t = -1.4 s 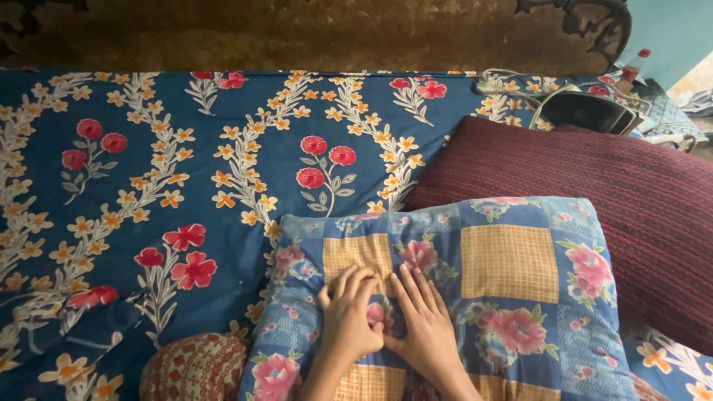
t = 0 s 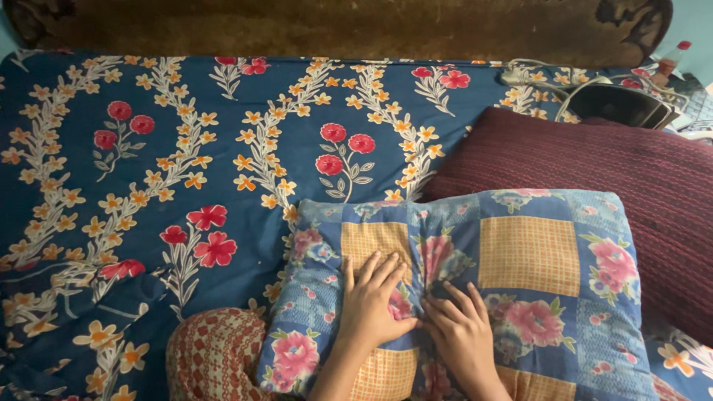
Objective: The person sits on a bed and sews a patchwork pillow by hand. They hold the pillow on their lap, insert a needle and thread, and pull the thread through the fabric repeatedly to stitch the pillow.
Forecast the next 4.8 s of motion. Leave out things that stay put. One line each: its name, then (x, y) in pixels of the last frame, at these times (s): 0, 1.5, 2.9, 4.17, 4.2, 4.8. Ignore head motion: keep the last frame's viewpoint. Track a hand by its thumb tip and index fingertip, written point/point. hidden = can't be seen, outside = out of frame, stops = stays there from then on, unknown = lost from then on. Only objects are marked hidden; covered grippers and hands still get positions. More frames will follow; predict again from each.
left hand: (416, 323)/(403, 266) (419, 327)/(402, 265) (418, 326)/(401, 264) (419, 323)/(401, 260) (419, 323)/(401, 259) (462, 328)/(451, 269)
right hand: (423, 322)/(425, 301) (449, 332)/(455, 280) (461, 336)/(483, 271) (479, 310)/(501, 263) (477, 309)/(500, 263) (475, 305)/(499, 269)

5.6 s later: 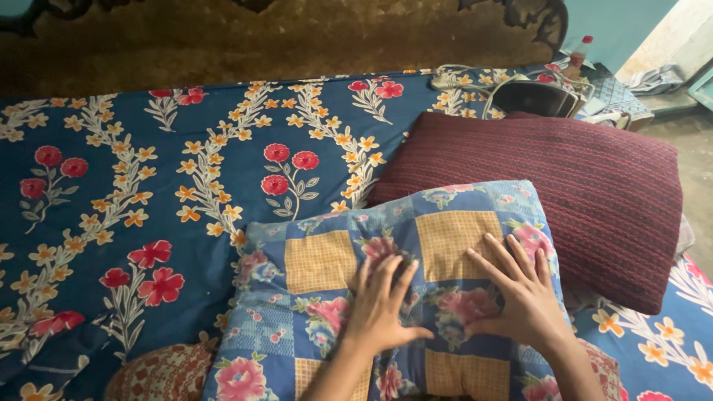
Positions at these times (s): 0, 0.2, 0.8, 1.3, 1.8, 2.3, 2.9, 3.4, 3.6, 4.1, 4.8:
left hand: (431, 339)/(411, 260) (444, 338)/(430, 252) (431, 275)/(434, 263) (427, 279)/(430, 260) (434, 287)/(428, 255) (479, 291)/(474, 245) (476, 288)/(471, 253) (472, 290)/(465, 248) stops
right hand: (468, 334)/(468, 247) (458, 313)/(475, 244) (469, 280)/(465, 258) (466, 305)/(482, 247) (476, 287)/(492, 255) (484, 292)/(500, 249) (491, 294)/(515, 248) (487, 290)/(551, 239) (489, 289)/(551, 241) (501, 276)/(535, 239) (514, 268)/(531, 268)

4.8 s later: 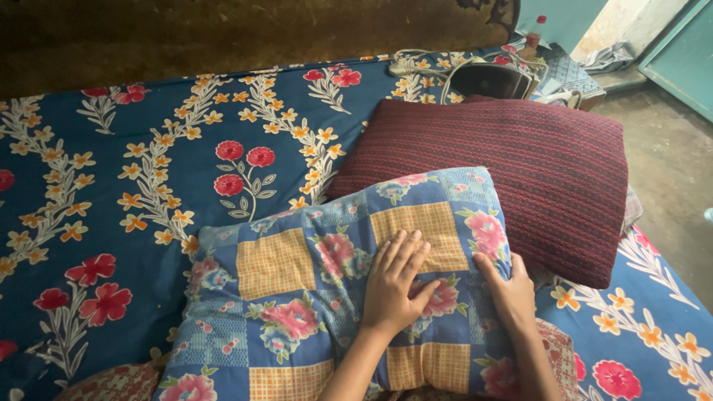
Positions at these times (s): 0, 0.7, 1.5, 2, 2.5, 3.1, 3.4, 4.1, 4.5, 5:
left hand: (437, 282)/(427, 243) (436, 284)/(427, 245) (439, 290)/(427, 245) (434, 285)/(426, 245) (457, 290)/(429, 242) (475, 279)/(460, 243) (471, 276)/(459, 258) (468, 270)/(460, 245) (462, 273)/(455, 236) (461, 273)/(455, 237)
right hand: (480, 258)/(498, 256) (460, 278)/(501, 227) (475, 270)/(489, 237) (485, 268)/(501, 238) (481, 263)/(499, 234) (489, 288)/(496, 231) (489, 275)/(495, 240) (477, 281)/(487, 232) (476, 269)/(482, 239) (482, 273)/(504, 225)

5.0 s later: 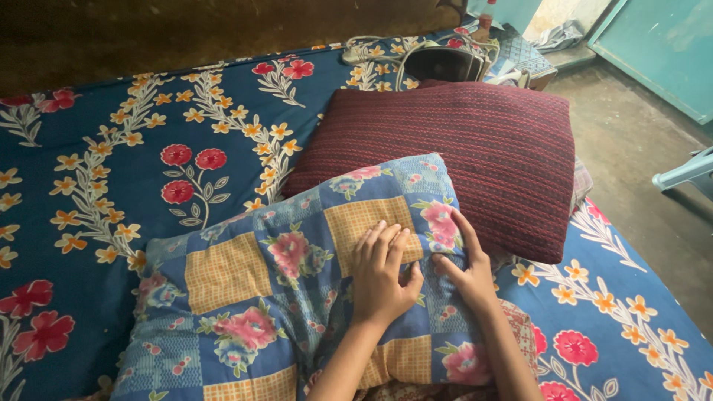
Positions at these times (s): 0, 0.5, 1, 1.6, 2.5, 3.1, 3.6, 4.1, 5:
left hand: (415, 264)/(405, 229) (416, 263)/(405, 230) (415, 268)/(409, 231) (415, 265)/(408, 240) (394, 271)/(383, 241) (385, 292)/(372, 238) (357, 280)/(345, 236) (347, 270)/(353, 249) (336, 297)/(321, 247)
right hand: (436, 260)/(455, 212) (435, 261)/(453, 218) (429, 271)/(446, 223) (431, 265)/(444, 224) (409, 269)/(406, 239) (387, 281)/(403, 227) (371, 286)/(374, 229) (373, 271)/(368, 243) (342, 294)/(343, 237)

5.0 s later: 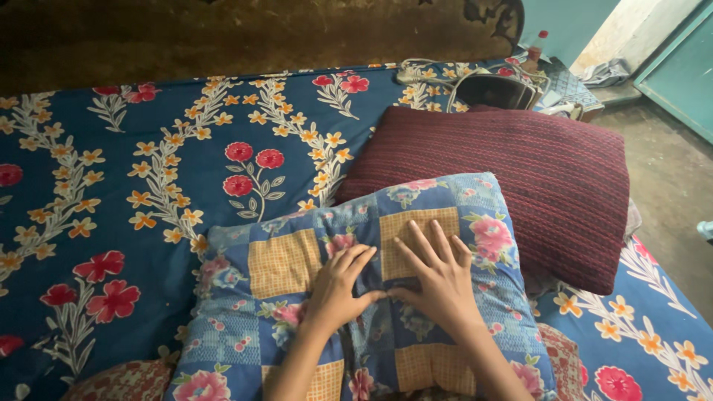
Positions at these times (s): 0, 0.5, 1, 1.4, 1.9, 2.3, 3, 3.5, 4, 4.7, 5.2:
left hand: (382, 296)/(374, 246) (375, 280)/(378, 255) (376, 279)/(375, 251) (380, 280)/(377, 252) (379, 283)/(364, 250) (366, 293)/(363, 251) (362, 292)/(363, 258) (352, 298)/(364, 255) (341, 265)/(352, 268) (312, 255)/(323, 258) (342, 284)/(343, 272)
right hand: (390, 293)/(398, 239) (391, 272)/(391, 264) (389, 274)/(384, 258) (391, 274)/(387, 264) (386, 292)/(380, 247) (386, 286)/(379, 254) (377, 281)/(373, 269) (360, 291)/(345, 283) (372, 260)/(359, 251) (370, 272)/(367, 261) (373, 257)/(369, 251)

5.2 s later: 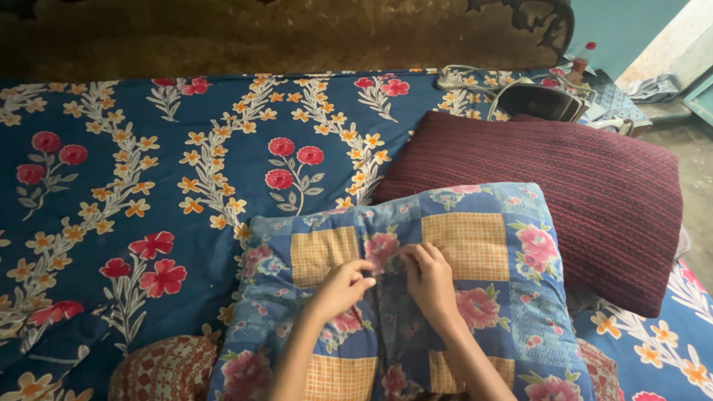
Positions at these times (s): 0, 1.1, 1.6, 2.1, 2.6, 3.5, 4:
left hand: (372, 282)/(374, 271) (252, 166)/(255, 165) (259, 180)/(252, 176) (292, 189)/(279, 192) (389, 273)/(379, 235) (395, 293)/(387, 256) (393, 295)/(381, 245)
right hand: (407, 257)/(403, 251) (453, 219)/(452, 210) (450, 221)/(450, 213) (446, 225)/(444, 218) (424, 251)/(424, 231) (408, 275)/(402, 271) (403, 290)/(401, 264)

